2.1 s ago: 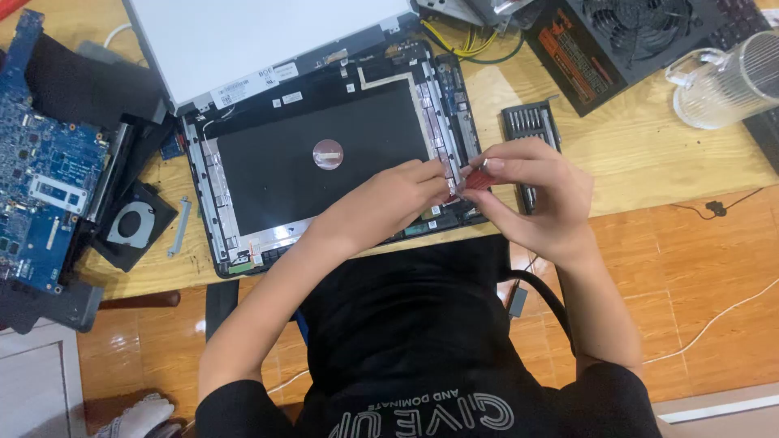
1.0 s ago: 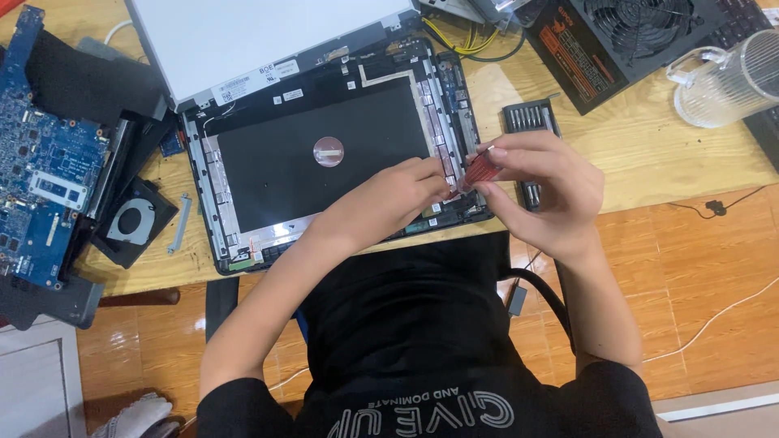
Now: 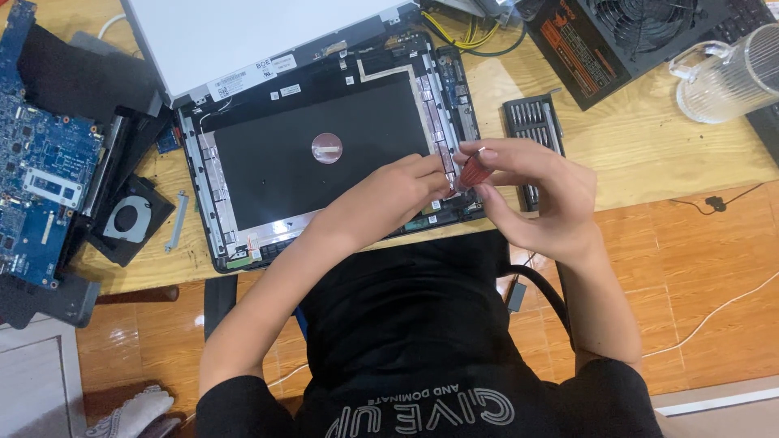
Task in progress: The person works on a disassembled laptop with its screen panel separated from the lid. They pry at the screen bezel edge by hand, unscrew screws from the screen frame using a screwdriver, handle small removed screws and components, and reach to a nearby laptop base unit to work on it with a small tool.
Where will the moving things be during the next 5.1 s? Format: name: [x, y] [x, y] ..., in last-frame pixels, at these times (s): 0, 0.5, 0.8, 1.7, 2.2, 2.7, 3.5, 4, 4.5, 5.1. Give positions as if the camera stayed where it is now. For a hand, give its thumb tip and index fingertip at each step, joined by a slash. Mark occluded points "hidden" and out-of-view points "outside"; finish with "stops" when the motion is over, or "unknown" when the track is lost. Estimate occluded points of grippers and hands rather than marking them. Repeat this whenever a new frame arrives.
red-handled screwdriver: [471, 174] [472, 173] [465, 178] [470, 172] [471, 173] [470, 174] [471, 175] [472, 174] [474, 174] [509, 162]
right hand: [479, 182]/[483, 147] [470, 184]/[489, 158] [472, 189]/[476, 162] [477, 181]/[482, 145] [477, 182]/[483, 146] [477, 182]/[482, 149] [479, 182]/[480, 149] [476, 184]/[494, 150] [481, 185]/[494, 151] [525, 168]/[556, 132]

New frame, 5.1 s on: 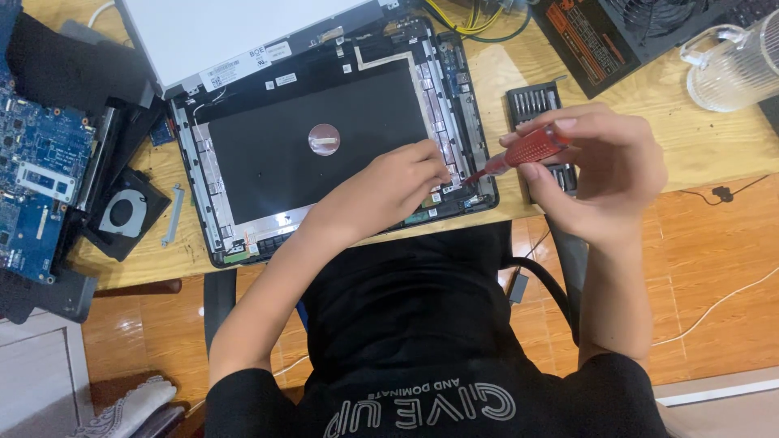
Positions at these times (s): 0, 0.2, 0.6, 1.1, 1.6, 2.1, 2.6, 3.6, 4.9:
red-handled screwdriver: [511, 157] [508, 156] [504, 145] [516, 134] [457, 123] [427, 154] [406, 132] stops
slim silver precision screwdriver: hidden hidden hidden hidden hidden hidden hidden [569, 123] [564, 108]
left hand: [437, 186]/[446, 178] [446, 197]/[443, 184] [444, 178]/[441, 177] [395, 148]/[409, 166] [383, 187]/[388, 188] [382, 177]/[384, 193] [422, 142]/[425, 143] [463, 169]/[463, 155] [520, 163]/[522, 150]
right hand: [528, 159]/[562, 121] [523, 159]/[556, 121] [518, 143]/[558, 107] [558, 120]/[600, 93] [495, 127]/[525, 136] [417, 168]/[425, 141] [511, 219]/[563, 138] [594, 155]/[569, 111] [566, 126]/[564, 90]

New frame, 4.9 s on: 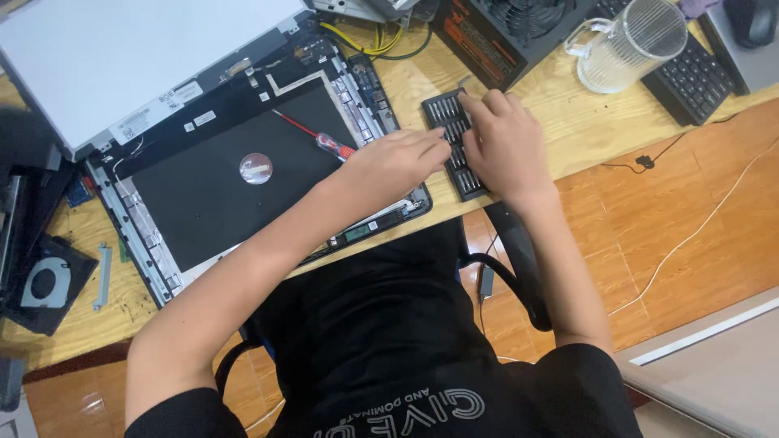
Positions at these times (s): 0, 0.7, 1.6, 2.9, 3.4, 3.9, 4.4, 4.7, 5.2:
slim silver precision screwdriver: [465, 112] hidden hidden [417, 94] [410, 96] [403, 99] [374, 115] [376, 120] [343, 137]
left hand: [436, 166]/[435, 155] [434, 165]/[442, 147] [427, 170]/[437, 158] [399, 109]/[398, 109] [334, 106]/[340, 102] [340, 109]/[352, 106] [330, 102]/[340, 96] [326, 100]/[331, 97] [317, 97]/[322, 99]
right hand: [472, 127]/[462, 96] [482, 105]/[489, 85] [449, 114]/[438, 101] [412, 98]/[414, 87] [357, 117]/[340, 101] [363, 107]/[364, 96] [359, 114]/[335, 88] [367, 99]/[343, 80] [351, 161]/[347, 144]

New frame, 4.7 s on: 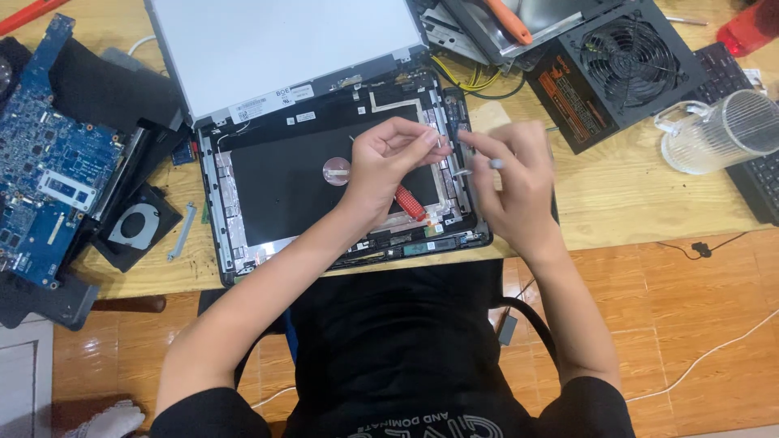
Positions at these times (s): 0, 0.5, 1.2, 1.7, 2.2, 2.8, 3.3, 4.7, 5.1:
slim silver precision screwdriver: [483, 167] [446, 173] [437, 176] [440, 168] [442, 164] [479, 176] [472, 176] [419, 179] [413, 187]
left hand: [429, 136]/[433, 134] [422, 132]/[424, 134] [417, 133]/[419, 137] [401, 119]/[406, 122] [412, 124]/[412, 130] [417, 131]/[427, 128] [420, 133]/[431, 134] [365, 107]/[383, 126] [402, 256]/[435, 267]
right hand: [477, 146]/[464, 126] [444, 195]/[446, 180] [429, 193]/[434, 176] [443, 186]/[445, 170] [442, 185]/[443, 168] [495, 194]/[482, 170] [480, 190]/[473, 171] [420, 219]/[407, 203] [415, 226]/[403, 209]

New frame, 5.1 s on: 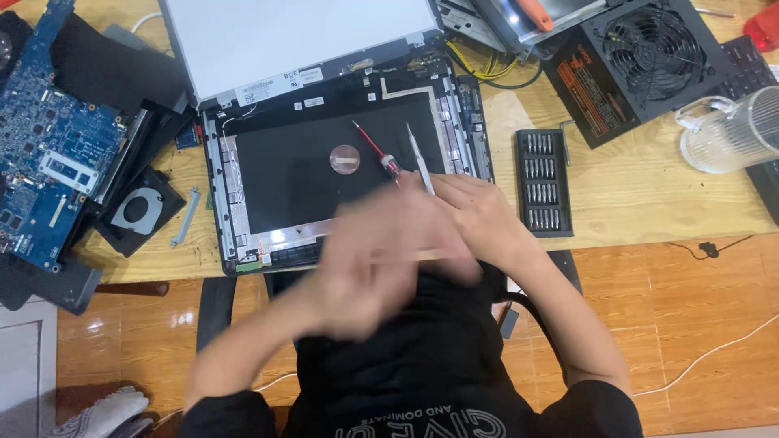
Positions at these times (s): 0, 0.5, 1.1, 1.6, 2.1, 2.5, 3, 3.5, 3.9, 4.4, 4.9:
slim silver precision screwdriver: [424, 172] [423, 170] [477, 159] [544, 188] [501, 199] [489, 199] [483, 196] stops
left hand: [416, 245]/[449, 258] [388, 201]/[413, 174] [426, 216]/[427, 175] [446, 250]/[445, 201] [453, 253]/[454, 221] [452, 247]/[451, 218] [449, 246]/[455, 212] [447, 247]/[453, 219] stops
right hand: [424, 213]/[413, 195] [423, 217]/[412, 199] [461, 196]/[462, 161] [546, 192]/[525, 186] [489, 196]/[490, 204] [475, 197]/[477, 202] [468, 199]/[497, 167] [491, 193]/[487, 169] [480, 201]/[497, 177] [477, 203]/[491, 183] [478, 203]/[493, 183]

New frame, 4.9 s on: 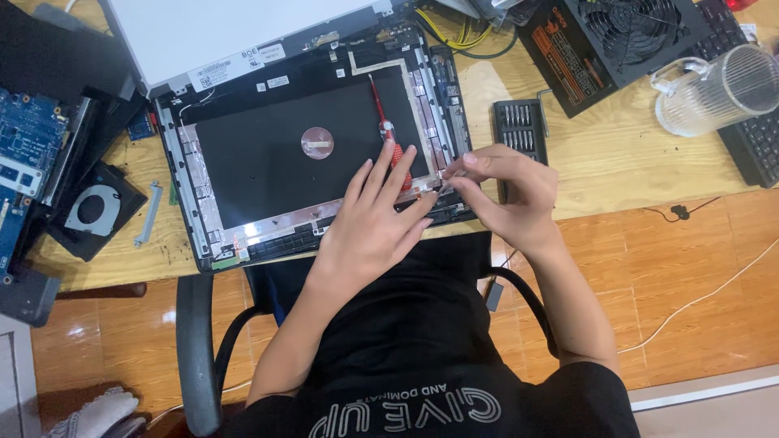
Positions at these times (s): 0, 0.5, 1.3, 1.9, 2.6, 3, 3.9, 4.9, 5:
right hand: [456, 178]/[470, 157] [458, 179]/[471, 161] [457, 185]/[473, 167] [455, 186]/[466, 169] [454, 185]/[455, 158] [450, 184]/[462, 154] [450, 190]/[459, 171] [451, 185]/[465, 163] [453, 187]/[474, 162]

